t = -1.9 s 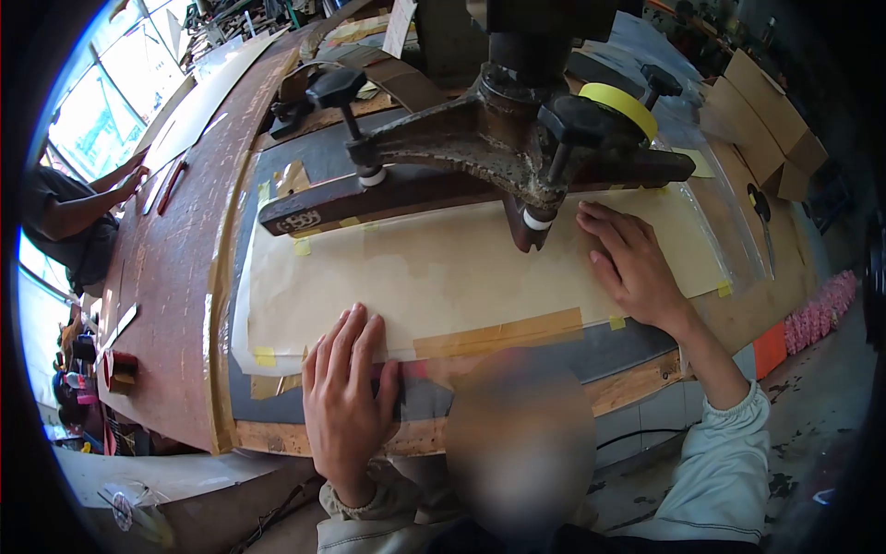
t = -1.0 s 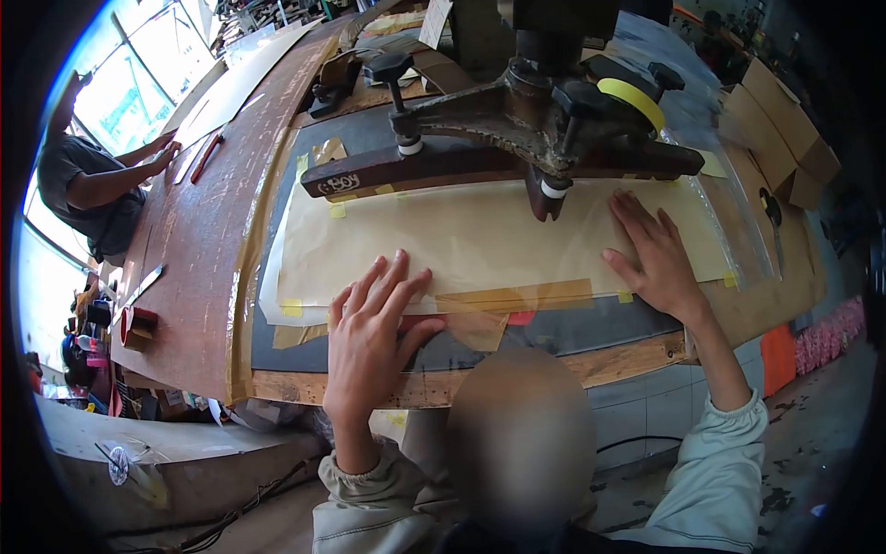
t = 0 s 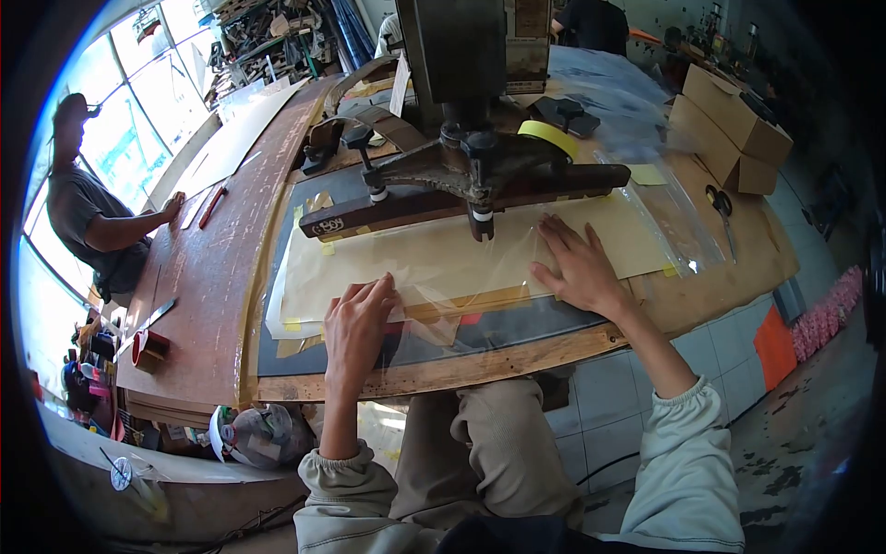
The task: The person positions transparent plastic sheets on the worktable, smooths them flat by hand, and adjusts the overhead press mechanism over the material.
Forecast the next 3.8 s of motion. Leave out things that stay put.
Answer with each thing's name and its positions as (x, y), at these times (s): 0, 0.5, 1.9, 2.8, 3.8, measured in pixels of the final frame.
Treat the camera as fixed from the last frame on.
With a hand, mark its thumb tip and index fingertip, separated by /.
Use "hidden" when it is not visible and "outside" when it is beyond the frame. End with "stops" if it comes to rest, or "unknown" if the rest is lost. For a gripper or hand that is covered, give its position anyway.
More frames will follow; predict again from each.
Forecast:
transparent plastic sheet: (464, 291) (470, 294) (454, 357) (474, 372) (660, 147)
left hand: (391, 306)/(389, 279) (387, 306)/(385, 279) (319, 309)/(302, 284) (382, 316)/(366, 297) (376, 307)/(371, 309)
right hand: (533, 268)/(547, 223) (542, 273)/(558, 231) (593, 280)/(600, 264) (596, 324)/(590, 307) (702, 143)/(701, 140)

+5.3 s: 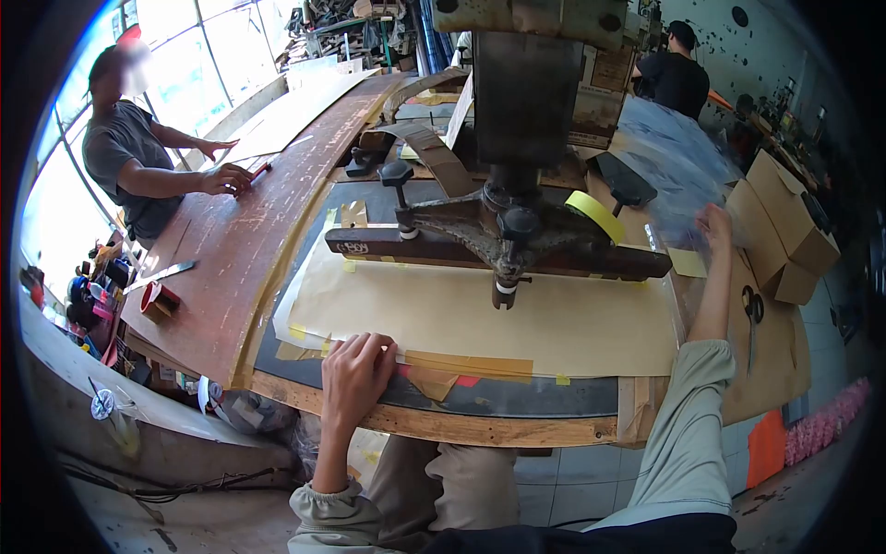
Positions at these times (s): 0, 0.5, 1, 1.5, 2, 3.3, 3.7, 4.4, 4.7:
transparent plastic sheet: (687, 298) (687, 298) (710, 313) (708, 316) (704, 318) (446, 400) (426, 451) (468, 390) (466, 351)
left hand: (392, 348)/(386, 349) (399, 459)/(391, 468) (418, 408)/(413, 402) (396, 398)/(392, 391) (325, 412)/(321, 406) (374, 451)/(380, 405) (326, 440)/(331, 433) (415, 398)/(427, 345) (426, 380)/(435, 313)
right hand: (706, 207)/(702, 204) (742, 224)/(752, 195) (672, 342)/(697, 329) (669, 345)/(695, 329) (683, 343)/(698, 336) (528, 450)/(539, 405) (564, 472)/(580, 453) (545, 361)/(554, 340) (536, 324)/(544, 307)

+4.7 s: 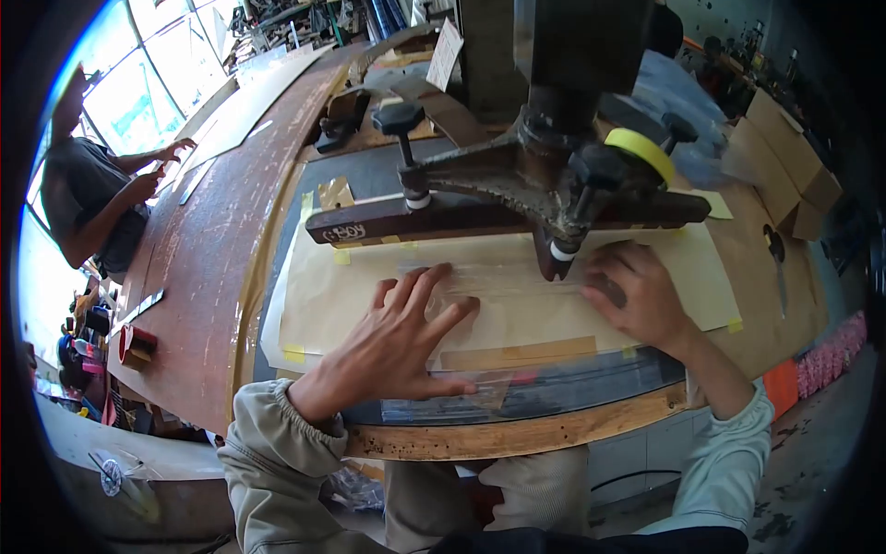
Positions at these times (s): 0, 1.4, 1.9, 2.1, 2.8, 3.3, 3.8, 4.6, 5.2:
transparent plastic sheet: (512, 339) (509, 371) (481, 384) (477, 387) (478, 386) (471, 387) (466, 403) (471, 403) (467, 410)
left hand: (473, 387)/(467, 299) (467, 348)/(481, 289) (465, 350)/(479, 291) (468, 348)/(478, 294) (472, 348)/(480, 288) (312, 149)/(312, 157) (398, 166)/(410, 173) (408, 173)/(428, 174) (440, 183)/(463, 175)
right hand: (589, 292)/(595, 271) (567, 338)/(555, 289) (507, 329)/(510, 269) (506, 321)/(510, 266) (503, 329)/(489, 271) (511, 332)/(500, 294) (520, 336)/(501, 302) stops

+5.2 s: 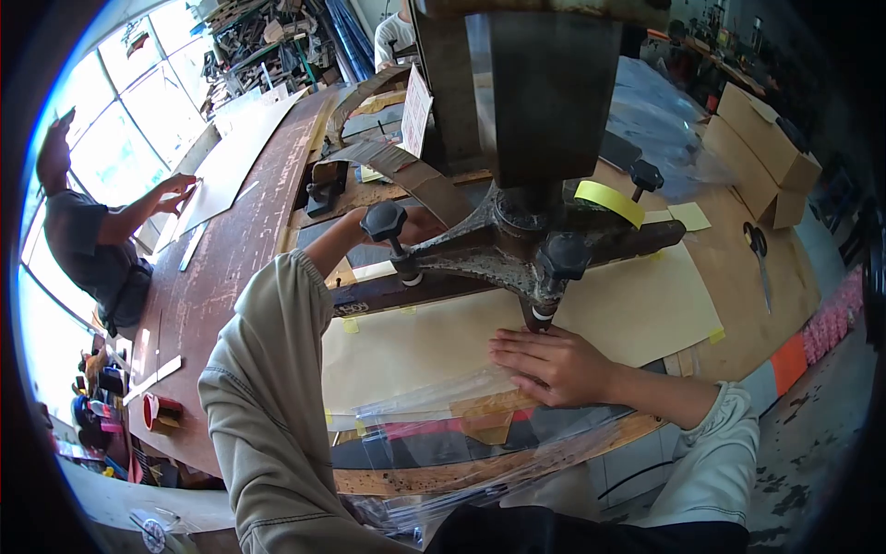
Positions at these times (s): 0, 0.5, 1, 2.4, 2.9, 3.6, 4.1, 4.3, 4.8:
transparent plastic sheet: (478, 443) (473, 444) (475, 443) (480, 433) (484, 426) stops
left hand: (428, 242)/(448, 229) (438, 238)/(455, 225) (434, 238)/(452, 225) (334, 249)/(348, 228) (321, 418)/(306, 394) stops
right hand: (518, 378)/(498, 354) (518, 378)/(498, 354) (518, 378)/(498, 354) (523, 377)/(501, 356) (640, 265)/(687, 212) (643, 246)/(697, 191) (636, 246)/(690, 191) (635, 249)/(686, 194) (651, 242)/(693, 193)

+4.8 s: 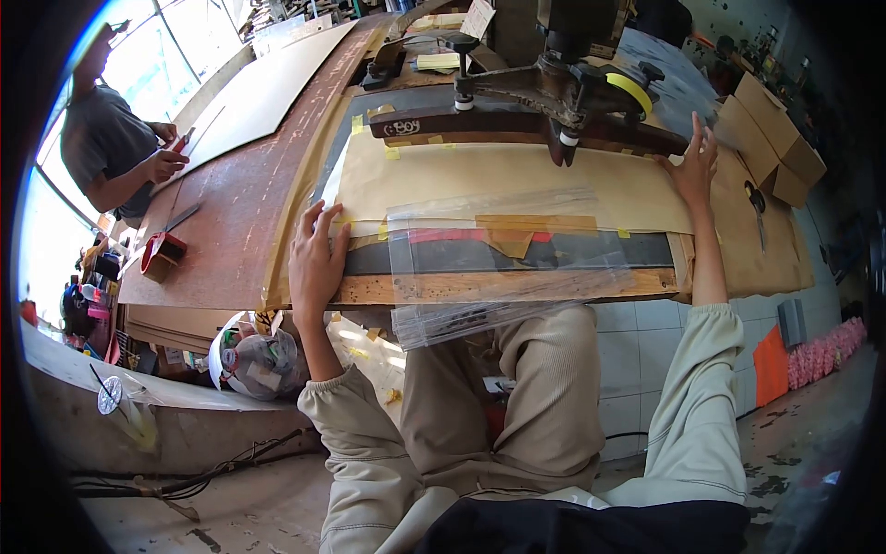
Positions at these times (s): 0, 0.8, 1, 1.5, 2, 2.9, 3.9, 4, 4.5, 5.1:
transparent plastic sheet: (505, 263) (505, 263) (505, 263) (505, 263) (505, 263) (470, 291) (478, 287) (473, 287) (454, 293) (464, 286)
left hand: (343, 226)/(335, 207) (340, 224)/(335, 206) (343, 222)/(337, 206) (350, 223)/(338, 205) (348, 229)/(324, 207) (282, 250)/(274, 231) (380, 88)/(394, 83) (431, 84)/(447, 85) (514, 115)/(544, 126) (521, 121)/(550, 133)
right hand: (659, 153)/(695, 112) (693, 152)/(708, 124) (695, 153)/(709, 125) (697, 159)/(705, 133) (705, 175)/(706, 159) (460, 236)/(495, 208) stops

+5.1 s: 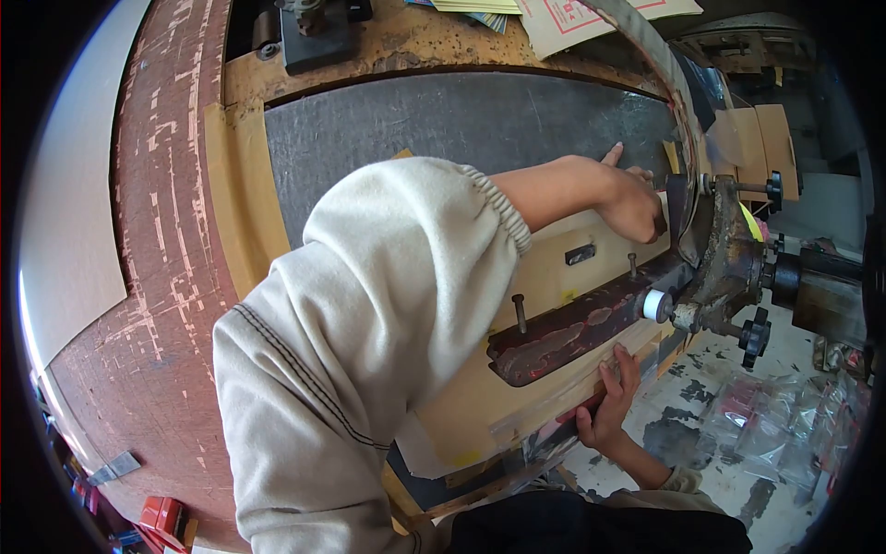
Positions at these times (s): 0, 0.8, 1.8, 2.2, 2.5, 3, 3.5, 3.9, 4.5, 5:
transparent plastic sheet: (560, 416) (566, 402) (575, 401) (576, 398) (576, 396) (565, 388) (565, 388) (565, 388) (559, 407) (560, 422)
left hand: (650, 233)/(658, 232) (626, 234)/(641, 232) (604, 229)/(645, 233) (614, 221)/(634, 220) (598, 202)/(594, 193) (418, 193)/(391, 181) (501, 161)/(512, 142) (540, 175)/(545, 169) (621, 220)/(637, 218) (626, 226)/(641, 228)

